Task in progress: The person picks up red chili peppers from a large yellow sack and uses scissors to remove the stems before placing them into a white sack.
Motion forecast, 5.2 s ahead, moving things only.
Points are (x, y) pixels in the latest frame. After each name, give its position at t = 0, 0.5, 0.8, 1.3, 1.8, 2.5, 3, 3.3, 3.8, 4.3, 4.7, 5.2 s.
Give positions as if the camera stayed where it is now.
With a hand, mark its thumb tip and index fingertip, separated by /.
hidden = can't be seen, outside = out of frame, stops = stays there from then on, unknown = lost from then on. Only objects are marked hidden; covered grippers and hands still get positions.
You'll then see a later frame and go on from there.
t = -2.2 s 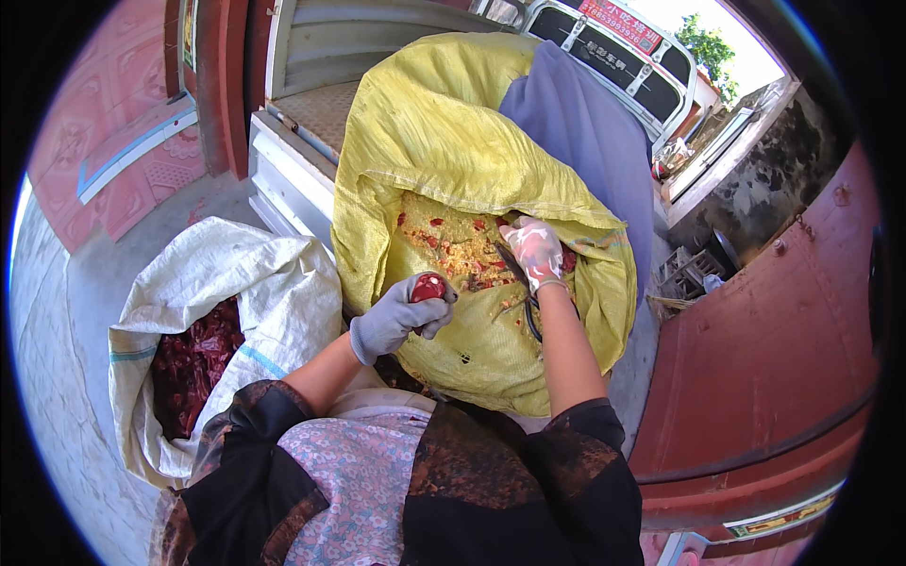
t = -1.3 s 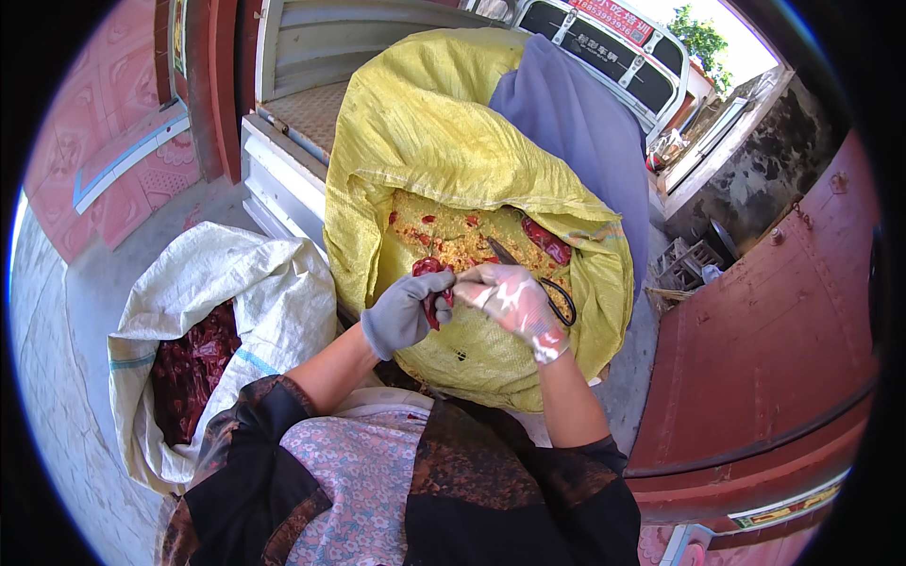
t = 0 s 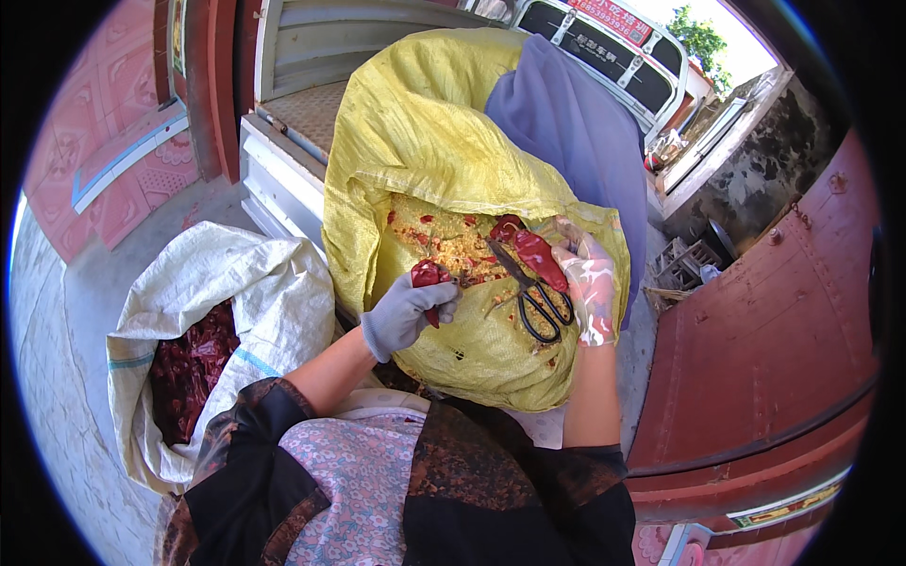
bunch of red chili peppers: (428, 280) (440, 283) (445, 290) (451, 294) (450, 296) (454, 299) (432, 290) (432, 287) (425, 283) (429, 277) (436, 287) (443, 286)
red chili pepper: (539, 259) (450, 302) (449, 305) hidden hidden hidden hidden hidden hidden hidden hidden hidden
red chili pepper: (505, 228) (505, 228) (505, 228) (505, 228) (505, 228) (505, 228) (505, 228) (505, 228) (511, 216) (478, 287) (441, 316) hidden
left hand: (453, 290)/(457, 287) (456, 279)/(466, 281) (467, 293)/(474, 288) (472, 308)/(480, 300) (479, 317)/(482, 299) (473, 313)/(476, 306) (458, 309)/(462, 298) (453, 305)/(453, 295) (449, 296)/(447, 301) (454, 279)/(462, 282) (454, 283)/(460, 292) (475, 303)/(471, 297)
right hand: (551, 252)/(559, 223) (466, 304)/(472, 276) (576, 200)/(600, 175) (547, 238)/(546, 230) (466, 291)/(464, 273) (487, 282)/(481, 278) (494, 293)/(488, 276) (515, 236)/(506, 221) (519, 222)/(525, 220) (482, 272)/(494, 276) (466, 293)/(473, 295) (469, 282)/(474, 272)

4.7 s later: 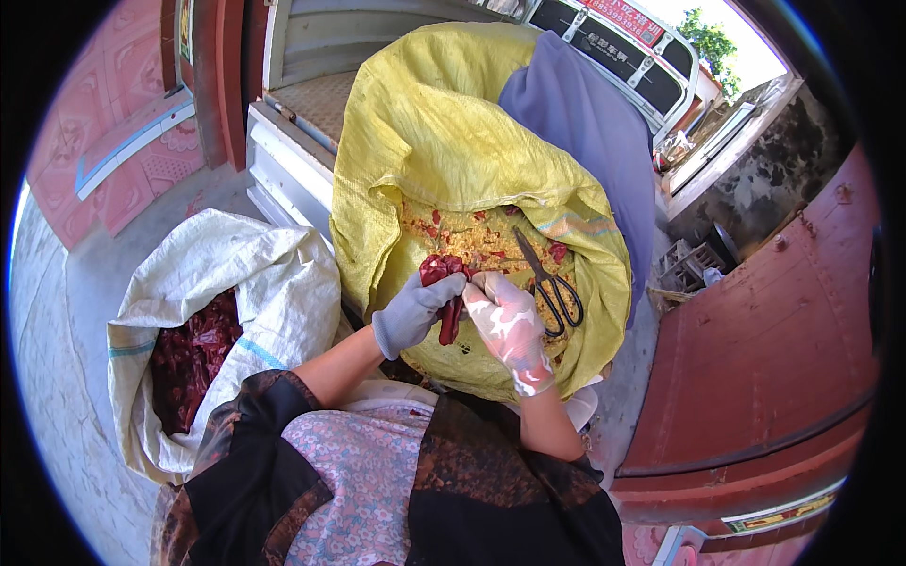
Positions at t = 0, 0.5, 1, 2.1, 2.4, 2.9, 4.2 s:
red chili pepper: (558, 252) (558, 252) (558, 252) (558, 252) (551, 254) (524, 259) (451, 263)
left hand: (462, 275)/(468, 284) (484, 296)/(479, 290) (478, 297)/(475, 299) (459, 301)/(467, 291) (460, 298)/(469, 291) (470, 287)/(483, 270) (450, 263)/(464, 259)
right hand: (474, 286)/(481, 288) (478, 275)/(483, 265) (493, 263)/(483, 269) (565, 241)/(557, 233) (561, 256)/(546, 241) (512, 268)/(522, 249) (474, 274)/(478, 262)

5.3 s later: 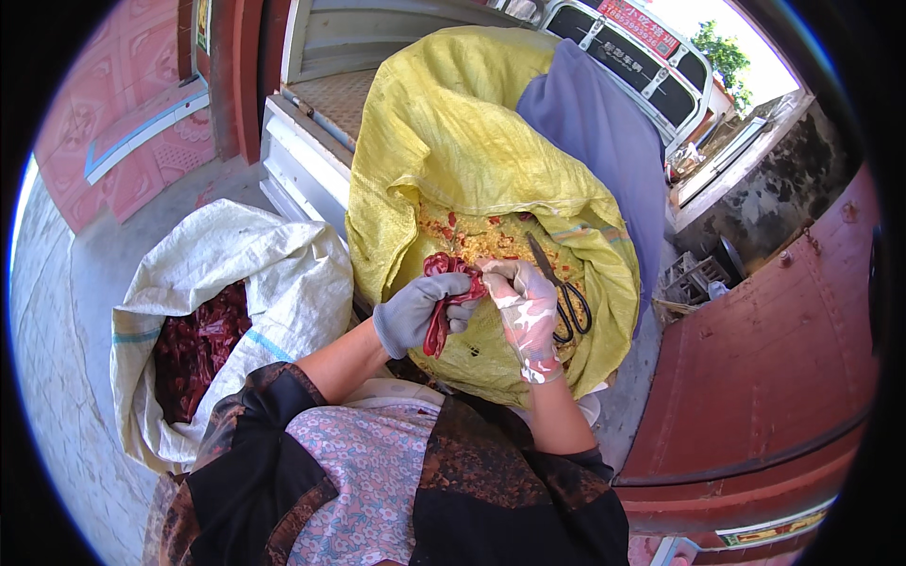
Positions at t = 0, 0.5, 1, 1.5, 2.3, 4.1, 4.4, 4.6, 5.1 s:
large yellow woven sack: (487, 211) (487, 211) (487, 211) (487, 211) (477, 184) (455, 159) (488, 196) (468, 197) (493, 209)
bunch of red chili peppers: (447, 283) (443, 289) (439, 284) (408, 278) hidden hidden hidden hidden hidden
red chili pepper: (471, 286) (465, 280) (466, 285) (439, 286) hidden hidden hidden hidden hidden
left hand: (465, 279)/(463, 289) (466, 294)/(453, 301) (465, 294)/(445, 306) (426, 295)/(430, 291) (243, 321)/(224, 293) unknown
right hand: (485, 276)/(488, 270) (479, 291)/(475, 262) (479, 270)/(477, 273) (498, 240)/(489, 251) (552, 185)/(560, 188) (432, 155)/(442, 141) (526, 176)/(534, 164) (562, 162)/(561, 159) (542, 171)/(548, 179)

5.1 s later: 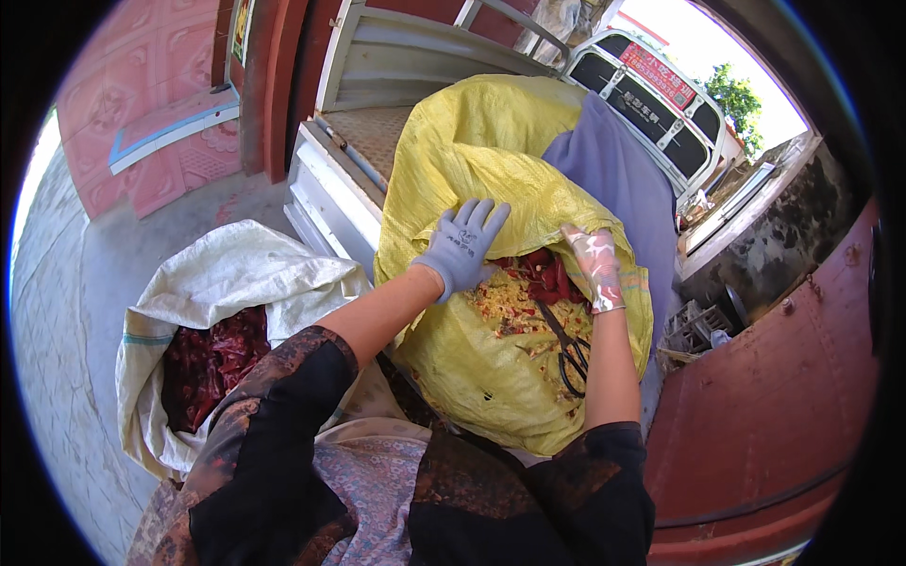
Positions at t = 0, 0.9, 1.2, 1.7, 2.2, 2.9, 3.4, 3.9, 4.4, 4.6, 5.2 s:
large yellow woven sack: (512, 259) (517, 256) (513, 257) (530, 258) (511, 262) (514, 263) (497, 259) stops
red chili pepper: hidden hidden hidden hidden hidden hidden hidden hidden (567, 280) (560, 294) (494, 330)
left hand: (486, 256)/(502, 205) (563, 217)/(581, 156) (554, 221)/(565, 201) (589, 172)/(594, 149) (570, 252)/(579, 235) (458, 147)/(476, 137) (412, 183)/(433, 152) (544, 362)/(572, 315) (626, 383)/(629, 409) (565, 318)/(572, 339) (511, 311)/(524, 313)
right hand: (562, 227)/(567, 234) (608, 227)/(607, 221) (594, 260)/(594, 247) (676, 208)/(667, 191) (616, 292)/(618, 276) (638, 230)/(644, 225) (623, 256)/(628, 256) (541, 269)/(542, 248) (537, 290)/(545, 262) (530, 297)/(540, 267) (511, 346)/(524, 314)

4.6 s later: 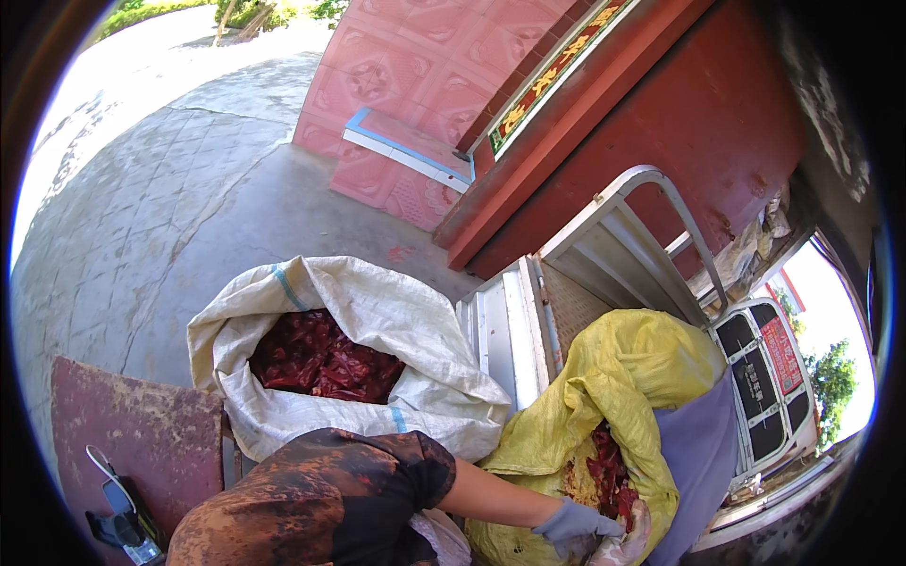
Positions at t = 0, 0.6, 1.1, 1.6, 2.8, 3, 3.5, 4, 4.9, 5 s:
red chili pepper: (626, 509) (574, 510) (578, 506) (573, 508) (567, 518) (560, 519) (564, 522) (570, 520) (547, 448) (504, 419)
left hand: (620, 527)/(609, 545) (594, 503)/(600, 509) (563, 524)/(588, 513) (572, 525)/(579, 508) (566, 534)/(564, 532) (570, 535)/(575, 530) (562, 532)/(545, 527) (567, 529)/(553, 526) (550, 461)/(548, 462) (506, 431)/(503, 430)
right hand: (604, 501)/(626, 484) (577, 526)/(604, 510) (588, 510)/(600, 500) (589, 510)/(598, 505) (584, 514)/(583, 517) (578, 518)/(585, 518) (584, 517)/(579, 516) (586, 513)/(583, 516) (606, 514)/(615, 503) (611, 513)/(620, 501)

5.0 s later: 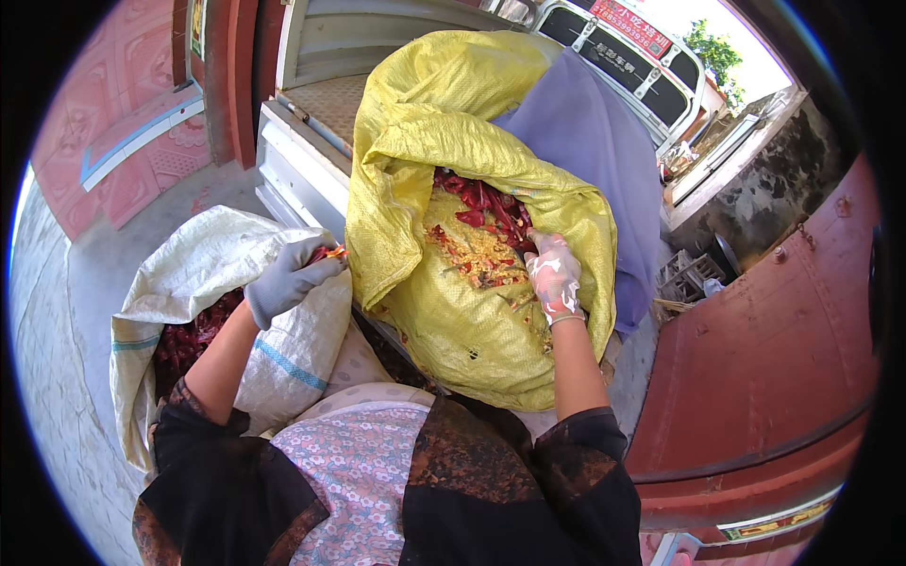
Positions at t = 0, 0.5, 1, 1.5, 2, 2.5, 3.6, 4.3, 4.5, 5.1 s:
red chili pepper: (527, 245) (553, 224) (499, 246) (448, 293) (476, 285) (459, 296) (464, 304) (472, 300) (468, 302) (462, 284)
left hand: (335, 264)/(338, 264) (215, 319)/(198, 290) (195, 254)/(193, 257) (406, 280)/(415, 312) (471, 299)/(476, 304) (474, 314)/(481, 301) (483, 324)/(477, 331) (480, 317)/(477, 317) (476, 321)/(478, 318) (458, 304)/(478, 297)
right hand: (538, 251)/(536, 233) (556, 231)/(561, 225) (511, 265)/(513, 243) (470, 298)/(452, 286) (495, 284)/(498, 275) (470, 299)/(471, 283) (488, 293)/(489, 285) (517, 276)/(510, 279) (518, 298)/(516, 295) (579, 322)/(580, 308)

